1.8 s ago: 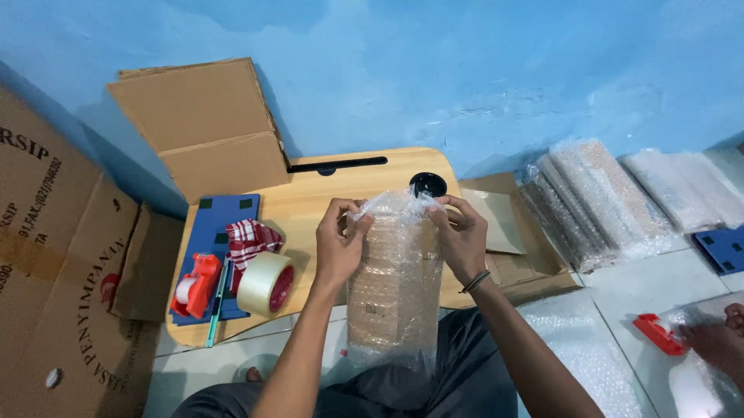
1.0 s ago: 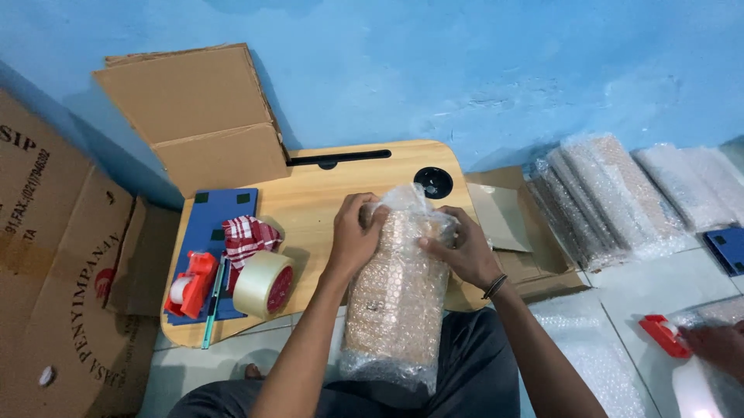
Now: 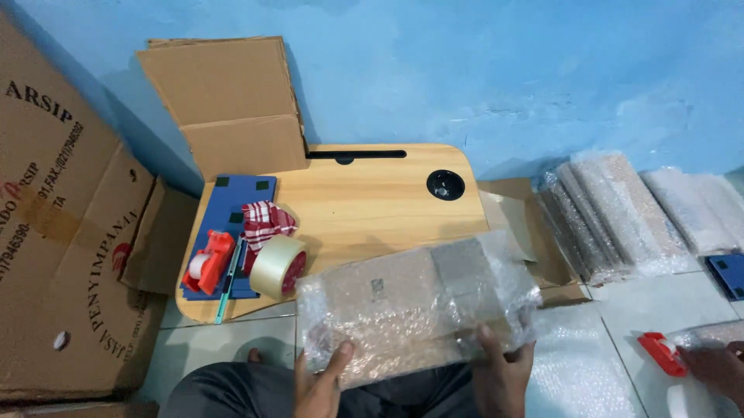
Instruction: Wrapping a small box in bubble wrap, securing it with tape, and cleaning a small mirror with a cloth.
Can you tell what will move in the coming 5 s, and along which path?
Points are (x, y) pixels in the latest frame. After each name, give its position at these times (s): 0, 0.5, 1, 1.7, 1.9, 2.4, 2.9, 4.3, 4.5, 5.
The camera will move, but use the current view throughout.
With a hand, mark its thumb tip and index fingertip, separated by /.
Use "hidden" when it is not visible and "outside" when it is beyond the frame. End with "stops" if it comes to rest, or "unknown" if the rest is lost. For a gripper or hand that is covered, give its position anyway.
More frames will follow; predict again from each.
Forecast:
bubble-wrapped cardboard package: (416, 308) (426, 271) (434, 263) (409, 173) (404, 159) (401, 156) (392, 162) (403, 168) stops
bubble wrap sheet: (575, 366) (575, 366) (575, 366) (575, 366) (575, 366) (575, 366) (575, 366) (575, 366) (700, 411) (686, 391)
left hand: (344, 352)/(336, 333) (356, 303)/(356, 291) (365, 305)/(347, 284) (358, 199)/(350, 191) (358, 189)/(355, 190) (352, 179)/(348, 177) (350, 184)/(335, 174) outside outside outside/(590, 413)
right hand: (485, 336)/(514, 309) (498, 287)/(505, 276) (500, 285)/(500, 277) (452, 213)/(469, 199) (442, 194)/(462, 172) (436, 187)/(456, 167) (426, 186)/(457, 168) outside outside outside

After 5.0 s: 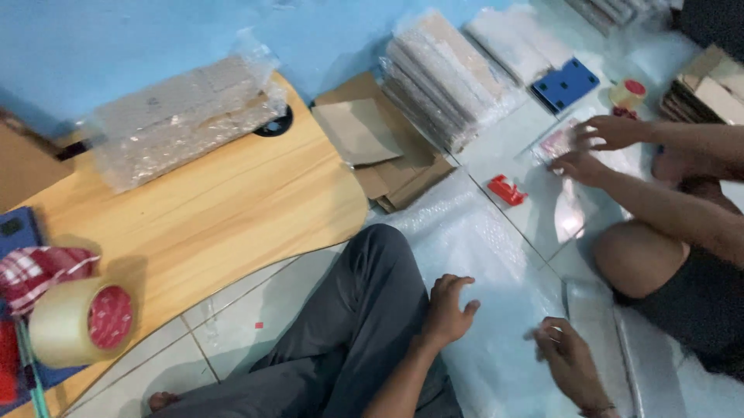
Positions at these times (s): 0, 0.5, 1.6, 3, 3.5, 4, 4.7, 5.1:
bubble wrap sheet: (488, 284) (462, 348) (287, 317) (278, 309) (282, 234) (260, 232) (254, 240) (253, 233)
left hand: (474, 303)/(473, 282) (399, 323)/(441, 295) (159, 338)/(142, 304) (167, 357)/(42, 317) (174, 298)/(79, 274) (191, 283)/(120, 259) (244, 256)/(220, 230) (230, 248)/(211, 225)
right hand: (540, 338)/(539, 333) (550, 218)/(538, 210) (344, 289)/(343, 220) (350, 175)/(341, 162) (284, 116)/(286, 86) (268, 254)/(270, 209) (266, 246)/(265, 201) (277, 237)/(277, 195)

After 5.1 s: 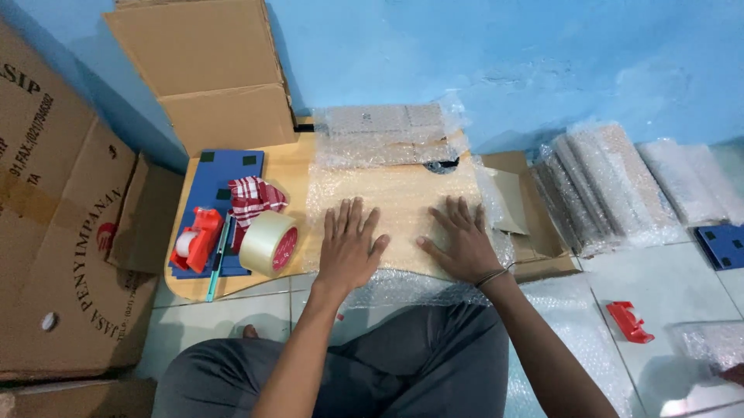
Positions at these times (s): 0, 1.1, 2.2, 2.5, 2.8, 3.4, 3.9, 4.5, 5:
bubble wrap sheet: (409, 232) (419, 230) (389, 199) (391, 198) (397, 213) (405, 221) (421, 204) (404, 206) (393, 205)
left hand: (388, 236)/(376, 214) (338, 196)/(325, 163) (380, 223)/(376, 203) (392, 228)/(382, 205) (411, 241)/(397, 215) (376, 214)/(367, 183) (411, 230)/(371, 212) (403, 227)/(386, 205) (402, 238)/(397, 216)
right hand: (421, 244)/(431, 212) (489, 187)/(495, 180) (434, 214)/(439, 189) (423, 236)/(423, 211) (450, 216)/(458, 191) (506, 211)/(511, 213) (489, 108)/(511, 88) (413, 240)/(418, 211) (418, 230)/(422, 203)

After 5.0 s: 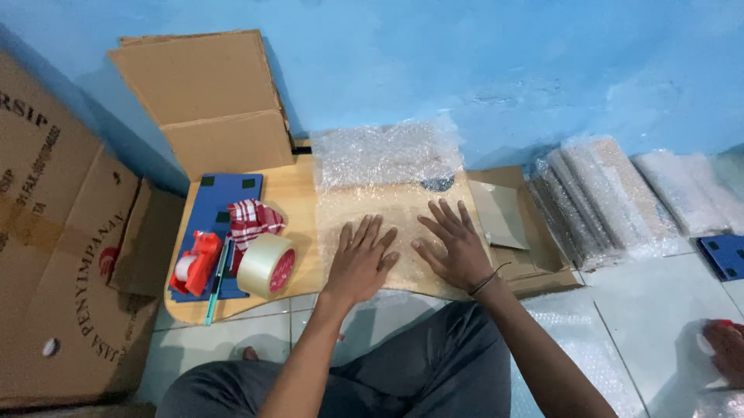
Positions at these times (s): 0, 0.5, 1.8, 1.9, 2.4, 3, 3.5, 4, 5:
red tape dispenser: (195, 264) (195, 264) (198, 251) (195, 248) (263, 164) (275, 182) (268, 180) stops
clear packing tape roll: (267, 266) (267, 266) (263, 252) (263, 251) (284, 243) (279, 245) (276, 256) stops
teal utility knife: (217, 280) (217, 280) (217, 280) (217, 280) (217, 280) (217, 280) (217, 280) (208, 277) (239, 273)
blue-backed rectangular mirror: (217, 223) (217, 223) (217, 223) (217, 223) (217, 223) (217, 223) (217, 223) (211, 238) (213, 237)
left hand: (399, 253)/(394, 231) (393, 250)/(392, 230) (211, 265)/(183, 255) (208, 261)/(181, 253) (279, 187)/(257, 174) (259, 176)/(265, 178) (178, 301)/(166, 288) (227, 316)/(217, 301) (258, 288)/(174, 269)
right hand: (415, 244)/(417, 218) (419, 256)/(421, 232) (258, 278)/(282, 265) (267, 266)/(281, 265) (295, 257)/(304, 251) (287, 268)/(297, 255) (250, 193)/(259, 187) (213, 193)/(221, 173) (226, 182)/(227, 170)

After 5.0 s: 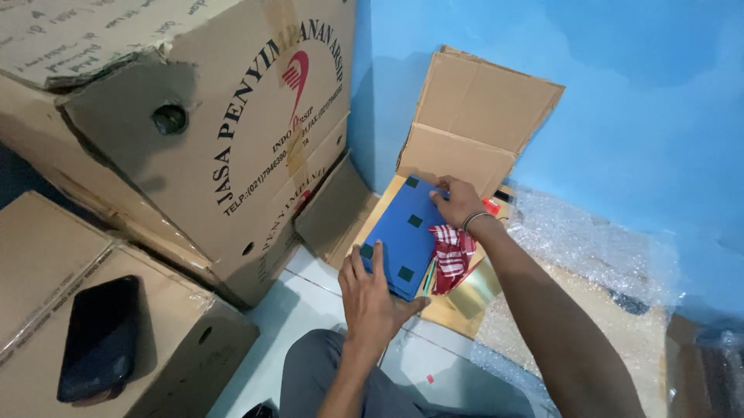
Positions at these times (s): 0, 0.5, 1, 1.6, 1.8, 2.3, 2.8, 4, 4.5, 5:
blue-backed rectangular mirror: (405, 235) (407, 232) (404, 209) (603, 262) (641, 304) (616, 344) (577, 343) (556, 344) stops
left hand: (427, 303)/(376, 245) (424, 287)/(382, 240) (411, 277)/(373, 231) (505, 319)/(500, 268) (537, 279)/(529, 303) (538, 311)/(529, 325) (529, 327)/(509, 300) (516, 328)/(505, 305) (527, 360)/(528, 337) (494, 291)/(498, 276)
right hand: (436, 196)/(438, 185) (430, 193)/(435, 184) (444, 160)/(447, 154) (697, 262)/(710, 223) outside/(743, 307) (687, 367)/(696, 366) (643, 368)/(646, 364) (615, 377)/(624, 362) (595, 410)/(604, 400) (582, 411)/(591, 408)

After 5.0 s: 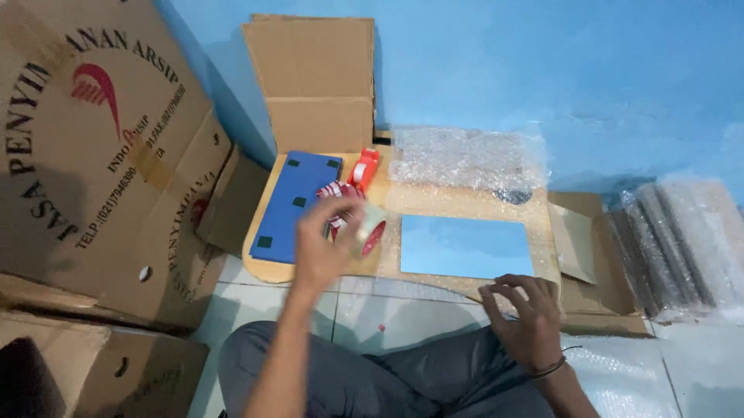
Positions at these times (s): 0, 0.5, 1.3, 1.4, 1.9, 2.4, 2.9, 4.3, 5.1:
red and white checkered cloth: (338, 195) (337, 201) (382, 180) (418, 219) (433, 239) (501, 260) (440, 251) (432, 242) (476, 245)
left hand: (363, 221)/(362, 206) (322, 222)/(345, 195) (373, 196)/(391, 171) (415, 219)/(430, 205) (448, 259)/(444, 241) (525, 289)/(516, 263) (462, 279)/(447, 254) (447, 265)/(441, 243) (477, 268)/(487, 246)
right hand: (485, 293)/(490, 288) (457, 307)/(463, 296) (496, 293)/(509, 285) (499, 293)/(510, 285) (501, 297)/(512, 287) (500, 301)/(515, 288) (503, 298)/(513, 289) (503, 300)/(512, 291) (505, 308)/(510, 293)

